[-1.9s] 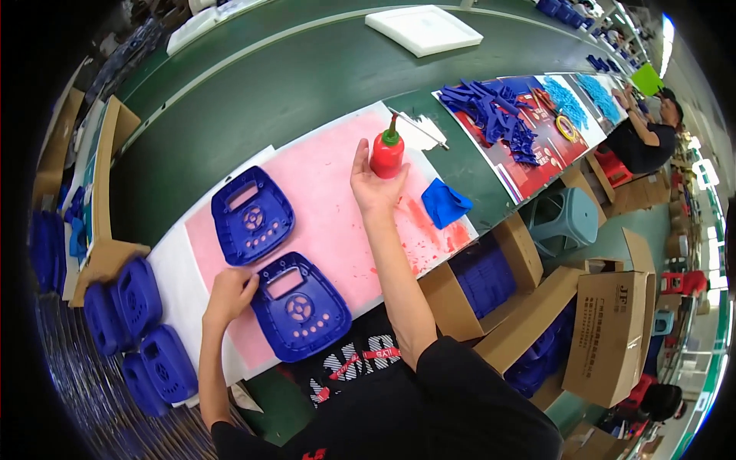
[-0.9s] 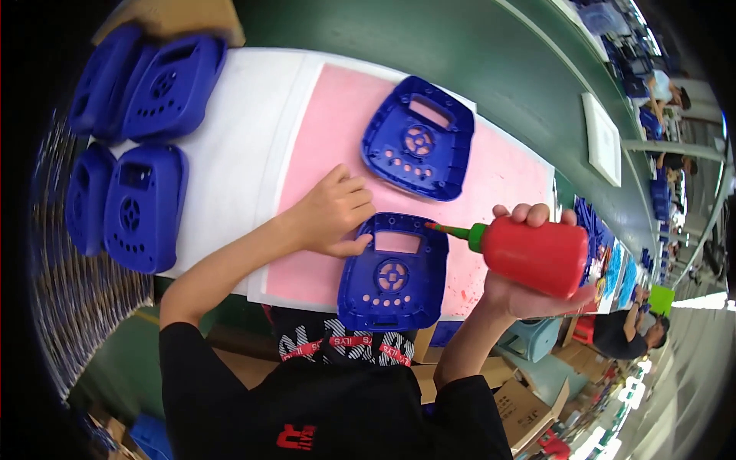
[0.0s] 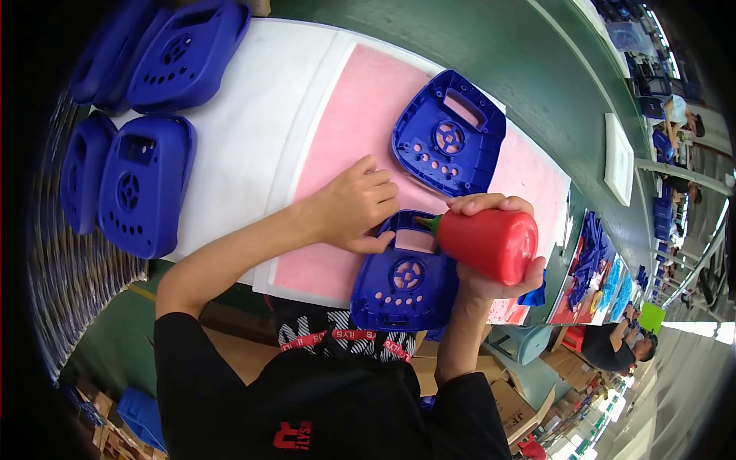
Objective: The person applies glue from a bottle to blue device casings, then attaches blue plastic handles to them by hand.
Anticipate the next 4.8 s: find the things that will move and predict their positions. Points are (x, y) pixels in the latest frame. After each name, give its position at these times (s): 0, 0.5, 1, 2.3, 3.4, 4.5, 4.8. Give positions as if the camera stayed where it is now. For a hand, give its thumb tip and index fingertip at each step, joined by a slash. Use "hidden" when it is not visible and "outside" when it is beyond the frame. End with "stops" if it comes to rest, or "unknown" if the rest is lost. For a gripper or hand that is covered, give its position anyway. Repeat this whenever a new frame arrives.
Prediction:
red glue bottle with green nozzle: (485, 243) (443, 215) (358, 214) (298, 205) (409, 222) (486, 254) (495, 261)
left hand: (383, 238)/(381, 213) (407, 242)/(424, 160) (361, 246)/(371, 167) (329, 220)/(357, 176) (384, 236)/(402, 191) (395, 235)/(385, 223) (393, 234)/(384, 223)
right hand: (552, 268)/(506, 207) (471, 234)/(477, 180) (608, 241)/(611, 243) (587, 233)/(602, 226) (606, 272)/(603, 262) (546, 280)/(509, 218) (551, 285)/(513, 227)

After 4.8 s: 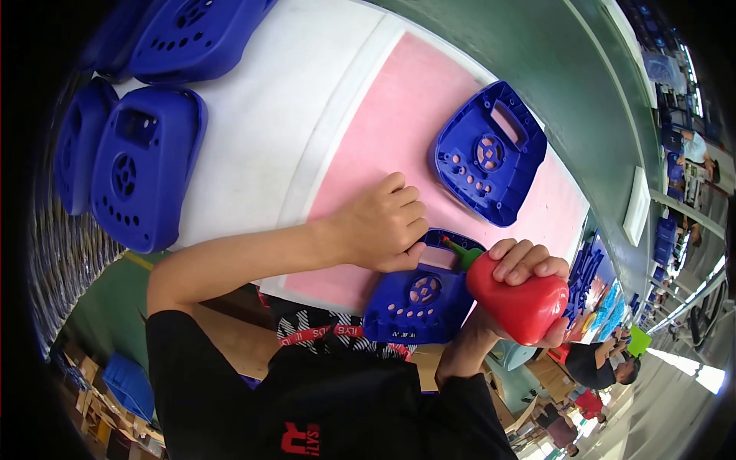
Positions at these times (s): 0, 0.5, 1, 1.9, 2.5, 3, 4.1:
red glue bottle with green nozzle: (516, 296) (520, 301) (531, 299) (532, 295) (529, 285) (533, 297) (602, 298)
left hand: (412, 245)/(405, 233) (408, 243)/(401, 231) (406, 241)/(403, 229) (399, 236)/(405, 222) stops
right hand: (565, 328)/(542, 268) (573, 332)/(547, 278) (581, 329)/(561, 281) (571, 319)/(556, 272) (568, 309)/(539, 253) (571, 321)/(552, 274) (602, 313)/(608, 281)

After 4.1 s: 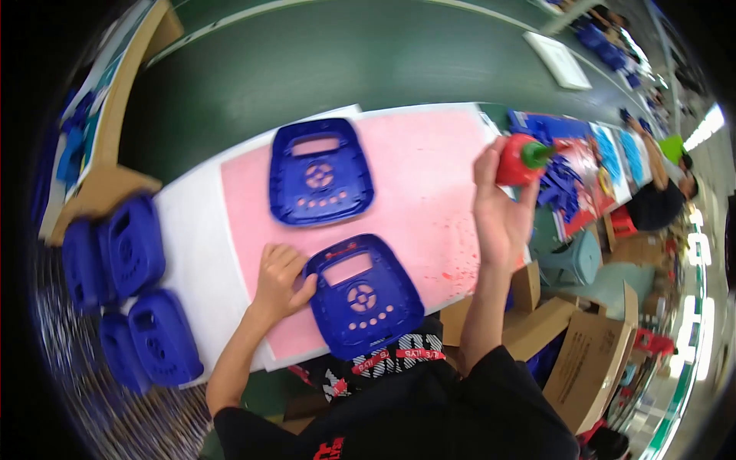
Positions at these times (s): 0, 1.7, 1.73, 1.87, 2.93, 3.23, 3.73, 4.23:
red glue bottle with green nozzle: (521, 160) (482, 166) stops
blue device casing: (362, 296) (347, 306) (347, 306) (344, 307) (341, 309) (356, 308) (325, 104) (338, 71)
blue device casing: (320, 172) (320, 172) (320, 172) (320, 172) (320, 172) (320, 172) (318, 184) (364, 235)
blue plastic handle: hidden (522, 227) (481, 239) (375, 260) (328, 260) (336, 263) (377, 111) (372, 76)
left hand: (315, 281)/(307, 270) (323, 270)/(313, 268) (323, 271)/(313, 269) (321, 275)/(312, 272) (321, 275)/(312, 271) (312, 272)/(312, 251) (290, 257)/(289, 226) (306, 286)/(315, 260)
right hand: (541, 169)/(507, 141) (522, 232)/(533, 227) (490, 240)/(501, 231) (396, 259)/(388, 244) (350, 281)/(347, 246) (354, 270)/(343, 248) (367, 110)/(377, 115) (382, 86)/(379, 85)

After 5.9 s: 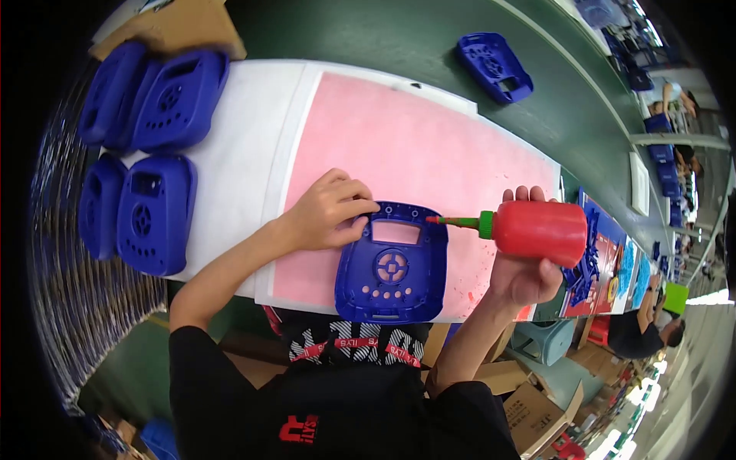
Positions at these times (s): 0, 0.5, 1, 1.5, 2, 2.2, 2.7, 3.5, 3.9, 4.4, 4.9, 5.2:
red glue bottle with green nozzle: (536, 231) (468, 217) (462, 211) (454, 213) (451, 214) (451, 214) (453, 216) (460, 219) (467, 218) (508, 228) (495, 225) (487, 223)
right hand: (549, 260)/(559, 196) (547, 237)/(490, 174) (534, 220)/(478, 166) (525, 225)/(469, 166) (520, 220)/(459, 168) (517, 220)/(457, 168) (517, 220)/(456, 173) (523, 225)/(464, 174) (532, 224)/(474, 172) (562, 238)/(528, 192) (550, 235)/(511, 187) (543, 235)/(499, 183)

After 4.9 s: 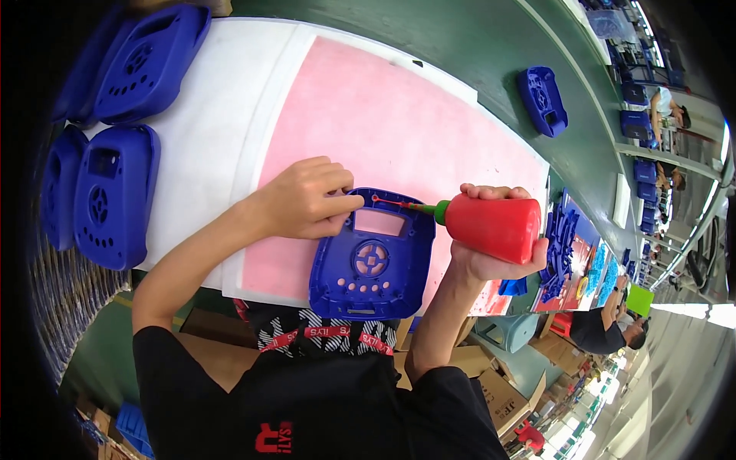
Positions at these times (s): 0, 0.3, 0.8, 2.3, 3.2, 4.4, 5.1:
red glue bottle with green nozzle: (491, 227) (483, 224) (471, 218) (485, 231) (484, 240) (512, 207) (513, 206)
right hand: (547, 244)/(514, 190) (541, 244)/(503, 185) (534, 234)/(484, 172) (550, 249)/(511, 193) (526, 259)/(507, 216) (520, 206)/(518, 189) (549, 264)/(558, 244)

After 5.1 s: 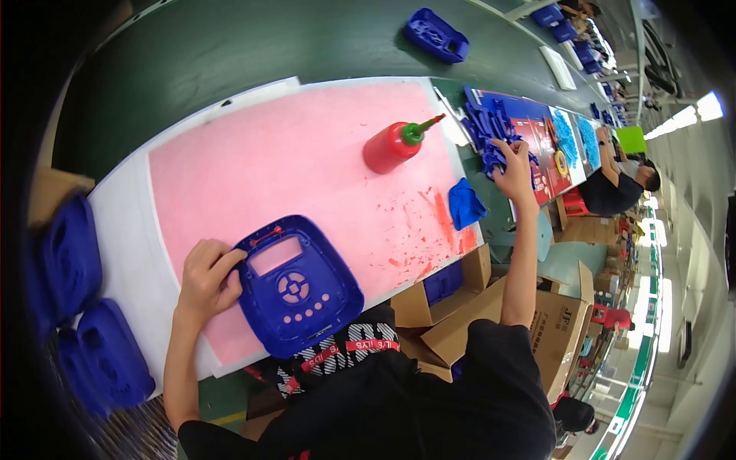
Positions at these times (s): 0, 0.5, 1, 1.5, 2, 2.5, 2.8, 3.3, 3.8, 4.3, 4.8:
blue device casing: (296, 285) (295, 282) (293, 285) (281, 291) (281, 291) (255, 276) (254, 277) (256, 277) (252, 279) (268, 270) (200, 43)
blue plastic handle: hidden (495, 160) (534, 177) (243, 276) (245, 282) (244, 254) (228, 229) (234, 226) (236, 226) (253, 211) (228, 55)
left hand: (235, 271)/(242, 253) (243, 270)/(249, 253) (248, 269)/(250, 246) (271, 290)/(246, 272) (264, 283)/(259, 264) (259, 270)/(247, 250) (238, 251)/(229, 230) (237, 241)/(234, 223) (237, 246)/(238, 226) (209, 224)/(217, 207) (176, 201)/(181, 196)
right hand: (503, 169)/(498, 144) (499, 160)/(499, 148) (545, 166)/(550, 164) (286, 253)/(296, 251) (297, 281)/(280, 265) (298, 238)/(281, 222) (283, 223)/(272, 204) (282, 222)/(272, 202) (284, 223)/(273, 206) (283, 204)/(281, 180) (206, 108)/(204, 104)

